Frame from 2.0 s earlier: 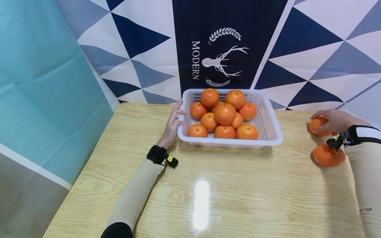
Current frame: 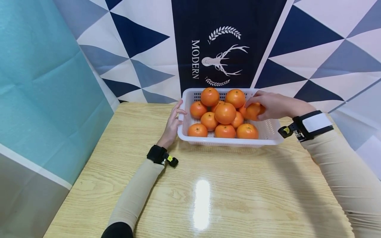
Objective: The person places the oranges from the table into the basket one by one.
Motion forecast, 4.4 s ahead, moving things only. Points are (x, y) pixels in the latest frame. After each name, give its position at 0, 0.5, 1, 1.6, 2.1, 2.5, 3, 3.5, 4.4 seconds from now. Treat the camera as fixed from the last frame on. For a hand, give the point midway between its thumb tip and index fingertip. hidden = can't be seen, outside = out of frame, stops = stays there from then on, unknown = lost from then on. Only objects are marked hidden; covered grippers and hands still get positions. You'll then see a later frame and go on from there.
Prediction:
orange: (330, 155) (330, 155) (330, 155) (330, 155) (330, 155) (330, 155) (328, 155) (327, 148) hidden
right hand: (258, 115) (255, 122) (259, 117) (287, 113) (320, 132) (326, 145) (327, 156) (327, 149) unknown

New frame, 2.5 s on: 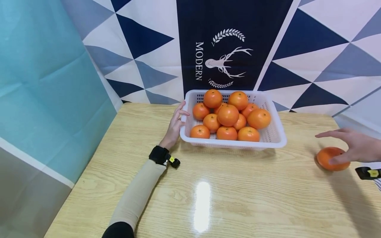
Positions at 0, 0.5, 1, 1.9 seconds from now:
orange: (333, 159) (332, 159) (331, 151) hidden
right hand: (330, 148) (331, 159) (331, 152) unknown

